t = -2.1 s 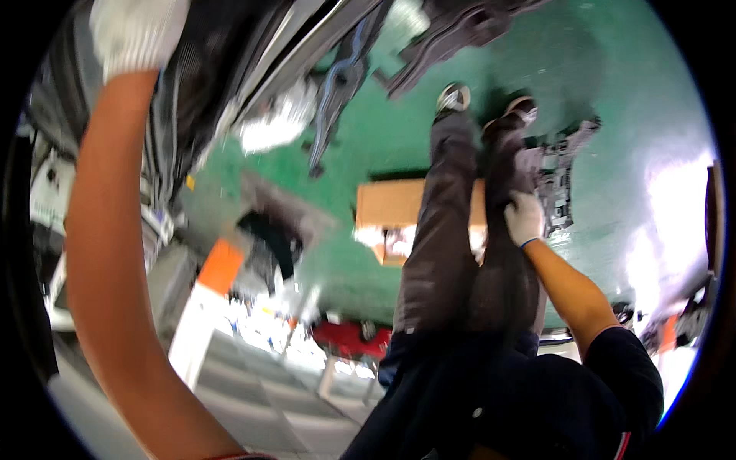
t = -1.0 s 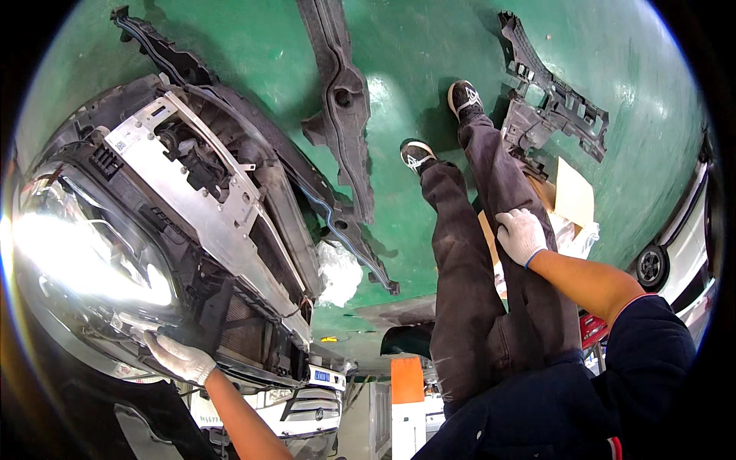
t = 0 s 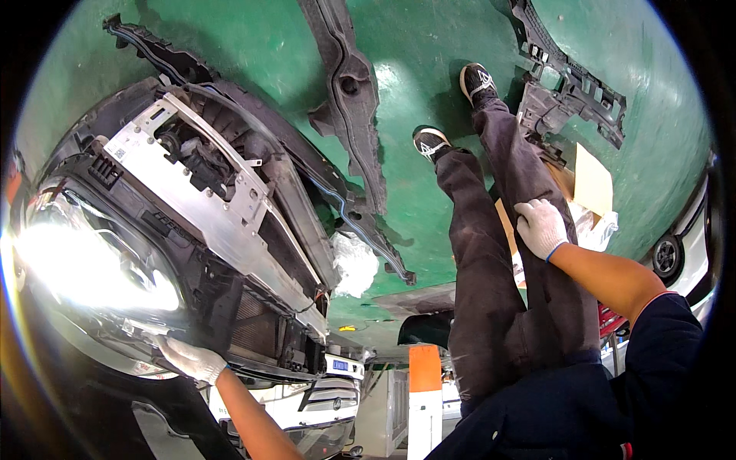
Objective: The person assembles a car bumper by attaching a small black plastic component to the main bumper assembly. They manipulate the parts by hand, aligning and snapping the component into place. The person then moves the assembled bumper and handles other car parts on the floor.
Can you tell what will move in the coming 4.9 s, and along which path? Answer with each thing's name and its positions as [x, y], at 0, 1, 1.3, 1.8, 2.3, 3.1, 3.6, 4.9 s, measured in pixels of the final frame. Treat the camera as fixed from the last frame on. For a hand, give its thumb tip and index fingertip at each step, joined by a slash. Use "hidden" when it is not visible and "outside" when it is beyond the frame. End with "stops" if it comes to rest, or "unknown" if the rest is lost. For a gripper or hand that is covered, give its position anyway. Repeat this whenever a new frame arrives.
left hand: [167, 342]/[156, 336] [167, 343]/[154, 337] [169, 342]/[155, 336] [177, 335]/[161, 333] [166, 344]/[155, 349] [413, 226]/[398, 218] [481, 245]/[471, 235] [470, 268]/[467, 257]
right hand: [525, 218]/[521, 208] [527, 217]/[523, 207] [527, 217]/[523, 211] [517, 210]/[515, 201] [407, 140]/[401, 127] [244, 253]/[227, 269] [210, 236]/[202, 243] [228, 262]/[221, 259]

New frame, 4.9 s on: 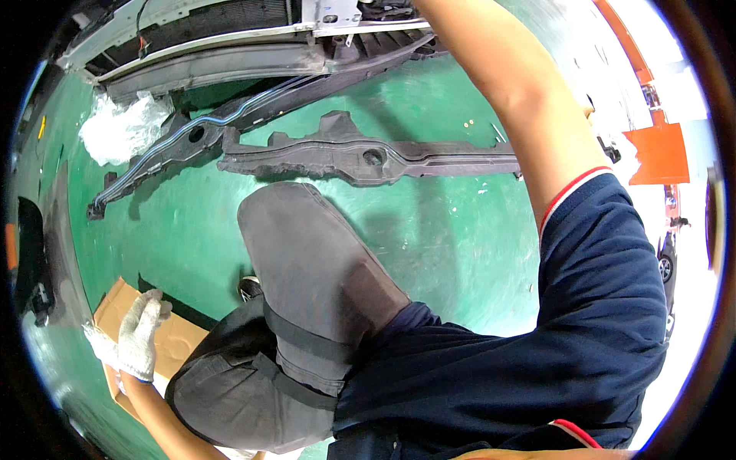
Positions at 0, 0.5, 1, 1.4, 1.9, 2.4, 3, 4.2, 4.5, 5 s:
left hand: [152, 302]/[157, 295] [153, 309]/[159, 300] [157, 309]/[160, 296] [170, 292]/[170, 270] [172, 253]/[174, 232] [170, 232]/[171, 224] [176, 68]/[164, 52] outside outside outside
right hand: outside outside outside outside outside outside [449, 236]/[462, 246] [446, 252]/[457, 259] stops

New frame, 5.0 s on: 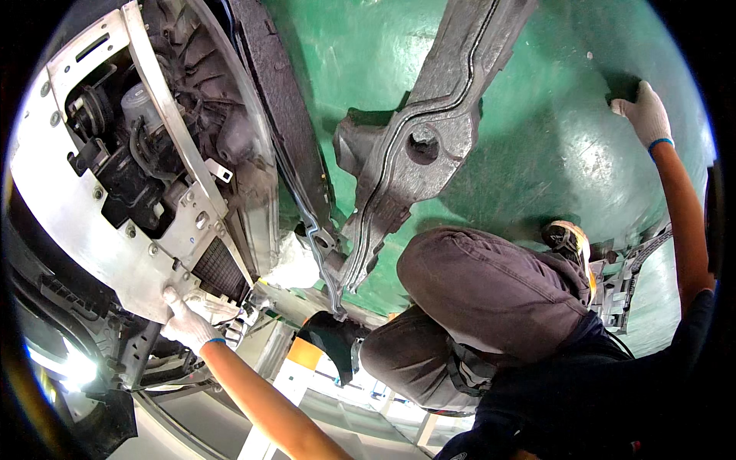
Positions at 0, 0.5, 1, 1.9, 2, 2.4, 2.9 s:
black plastic bumper bracket assembly: [616, 279] [616, 279] [616, 279] [616, 279] [616, 279] [586, 317] [633, 321]
left hand: [167, 282]/[179, 314] [179, 271]/[191, 304] [348, 375]/[315, 353] [618, 234]/[622, 218] [614, 250]/[620, 240] [576, 270]/[576, 278] [633, 293]/[637, 289]
right hand: [616, 100]/[634, 96] [623, 98]/[639, 91] [568, 71]/[565, 50] [167, 259]/[143, 266] [171, 253]/[148, 258] [150, 234]/[131, 243] [140, 233]/[123, 244]

